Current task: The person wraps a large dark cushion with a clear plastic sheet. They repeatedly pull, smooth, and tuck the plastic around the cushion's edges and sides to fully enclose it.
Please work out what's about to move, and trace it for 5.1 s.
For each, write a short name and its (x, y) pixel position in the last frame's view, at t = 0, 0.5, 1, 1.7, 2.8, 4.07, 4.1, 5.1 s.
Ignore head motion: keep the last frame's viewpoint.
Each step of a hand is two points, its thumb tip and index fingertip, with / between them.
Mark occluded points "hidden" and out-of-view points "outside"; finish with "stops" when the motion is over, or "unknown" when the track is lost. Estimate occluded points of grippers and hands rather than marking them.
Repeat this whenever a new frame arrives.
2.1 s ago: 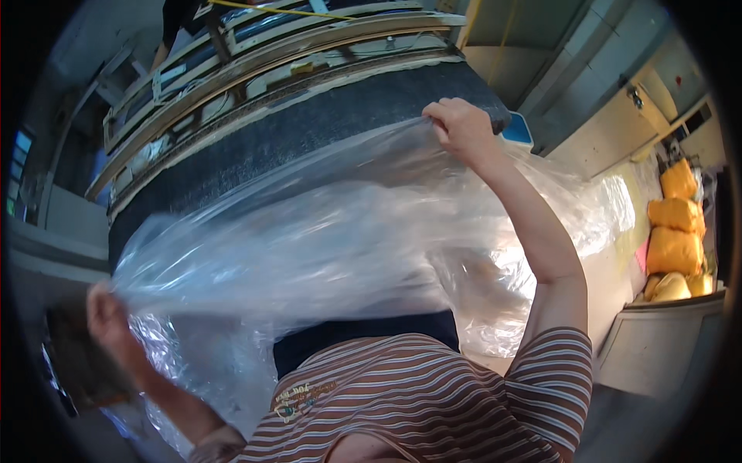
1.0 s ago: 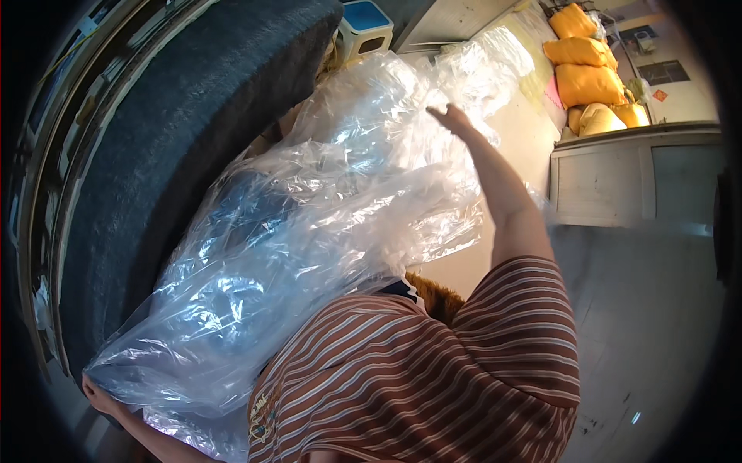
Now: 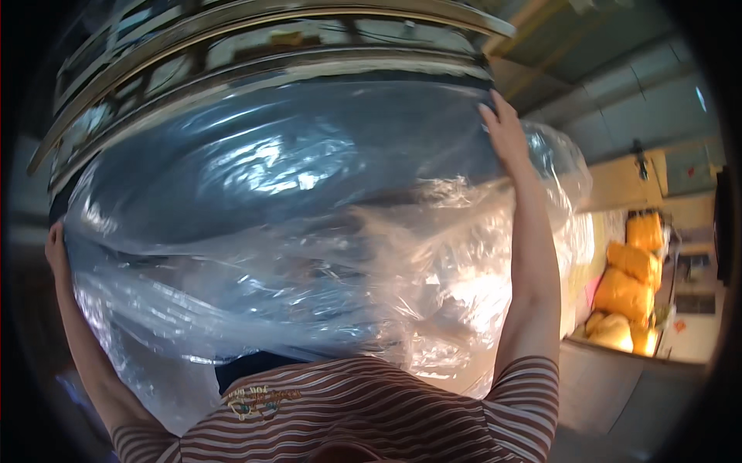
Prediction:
clear plastic sheet: (325, 226) (207, 245) (196, 260) (217, 243) (315, 211) (300, 224) (298, 227) (279, 180)
left hand: (61, 221)/(63, 219) (66, 197)/(69, 194) (70, 185)/(72, 183) (70, 185)/(71, 182) (57, 217)/(57, 214) (51, 325)/(51, 316) (55, 327)/(55, 317) (62, 169)/(64, 169)
right hand: (490, 108)/(499, 95) (493, 107)/(497, 96) (156, 265)/(155, 250) (189, 214)/(198, 176) (488, 158)/(495, 140) (436, 85)/(439, 82) (436, 85)/(437, 82) (468, 56)/(477, 62)

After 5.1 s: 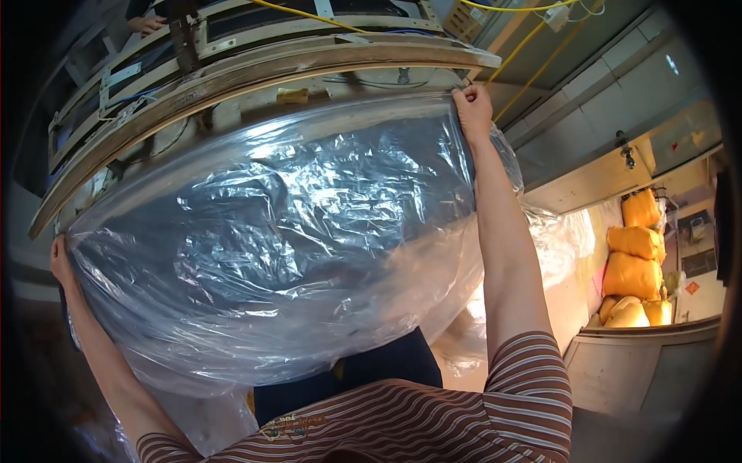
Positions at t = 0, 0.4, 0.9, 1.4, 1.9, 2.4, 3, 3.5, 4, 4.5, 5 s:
clear plastic sheet: (296, 237) (307, 229) (301, 237) (364, 294) (402, 293) (399, 319) (389, 256) (287, 293) (239, 313) (218, 337) (289, 318)
left hand: (60, 236)/(61, 235) (53, 249)/(57, 246) (60, 250)/(62, 249) (251, 200)/(241, 152) (209, 273)/(210, 276) (43, 328)/(44, 328) (76, 296)/(80, 302) (76, 281)/(79, 283) (86, 259)/(90, 256) (84, 255)/(88, 256) (88, 252)/(91, 250)
right hand: (455, 90)/(463, 95) (462, 90)/(473, 95) (463, 107)/(472, 109) (479, 188)/(484, 198) (466, 240)/(467, 238) (499, 315)/(498, 313) (507, 152)/(509, 134) (479, 128)/(490, 112) (447, 110)/(447, 91) (136, 335)/(140, 311) (569, 239)/(583, 237)

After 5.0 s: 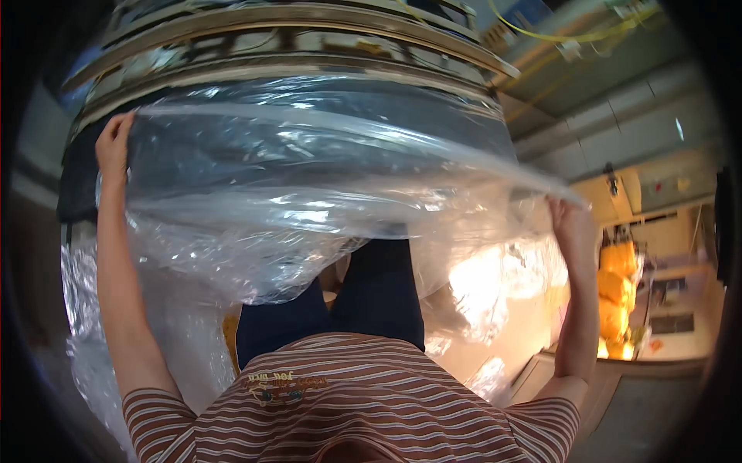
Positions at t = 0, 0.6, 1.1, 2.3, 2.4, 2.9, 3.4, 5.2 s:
clear plastic sheet: (336, 185) (353, 195) (352, 186) (328, 203) (320, 183) (313, 164) (325, 153) (408, 212)
left hand: (127, 116)/(127, 119) (73, 179)/(74, 185) (77, 174)/(76, 175) (41, 276)/(43, 267) (29, 247)/(30, 238) (82, 116)/(84, 115) (79, 117)/(81, 122) (414, 123)/(418, 107)
right hand: (552, 195)/(563, 200) (473, 191)/(475, 194) (464, 109)/(473, 114) (453, 81)/(452, 83) (476, 61)/(474, 62) (461, 81)/(462, 83) (470, 81)/(480, 87) (426, 148)/(429, 124)

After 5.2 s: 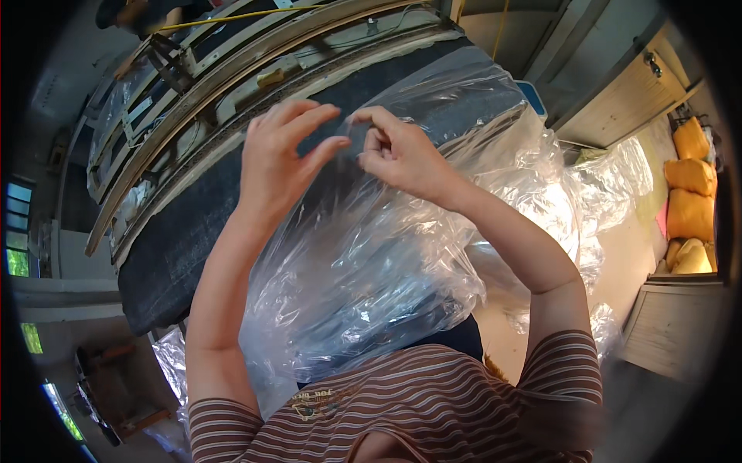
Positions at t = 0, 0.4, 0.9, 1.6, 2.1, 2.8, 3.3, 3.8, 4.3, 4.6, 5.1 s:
clear plastic sheet: (377, 243) (389, 218) (361, 211) (369, 212) (375, 193) (255, 265) (232, 282) (226, 301) (361, 209) (353, 205) (334, 227)
left hand: (323, 149)/(316, 127) (345, 131)/(344, 120) (132, 276)/(130, 268) (123, 286)/(123, 289) (124, 280)/(122, 281) (126, 259)/(126, 258) (122, 253)/(124, 252) (124, 256)/(126, 255) (127, 263)/(127, 265) (123, 314)/(123, 316) (115, 331)/(114, 332)
right hand: (367, 158)/(361, 125) (388, 149)/(369, 139) (449, 103)/(457, 92) (502, 76)/(507, 66) (497, 82)/(502, 66) (456, 36)/(460, 31) (138, 272)/(147, 269) (620, 253)/(638, 252) (615, 23)/(623, 20) (488, 69)/(496, 50) (410, 104)/(400, 77)

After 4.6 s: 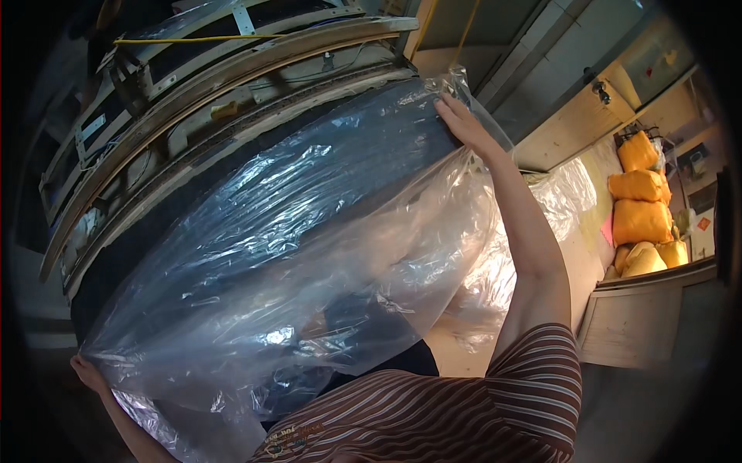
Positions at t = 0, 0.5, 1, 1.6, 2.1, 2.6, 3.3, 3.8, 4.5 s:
clear plastic sheet: (301, 243) (283, 264) (281, 291) (222, 286) (209, 274) (207, 265) (203, 262) (298, 256) (248, 285)
left hand: (77, 350)/(77, 352) (71, 368)/(70, 369) unknown
right hand: (437, 106)/(447, 87) (360, 144)/(352, 116) (340, 157)/(338, 142) (404, 20)/(403, 18) (413, 62)/(415, 62) (415, 56)/(423, 59) (411, 69)/(415, 69) (405, 140)/(422, 113) (330, 214)/(321, 179)

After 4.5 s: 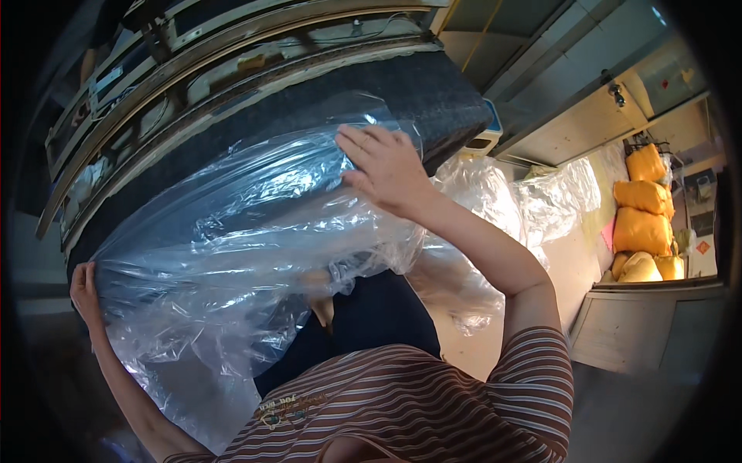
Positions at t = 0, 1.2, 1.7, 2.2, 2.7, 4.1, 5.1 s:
clear plastic sheet: (261, 237) (259, 244) (264, 224) (265, 233) (266, 230) (245, 199) (278, 214)
left hand: (92, 261)/(92, 267) (100, 259)/(100, 263) (99, 260)/(99, 262) (92, 309)/(91, 303) (93, 336)/(94, 328) (81, 214)/(85, 220) (103, 261)/(94, 253)
right hand: (353, 169)/(348, 134) (353, 167)/(355, 164) (387, 94)/(389, 91) (377, 82)/(388, 76) (372, 45)/(371, 42) (388, 29)/(399, 38) (405, 133)/(403, 116)

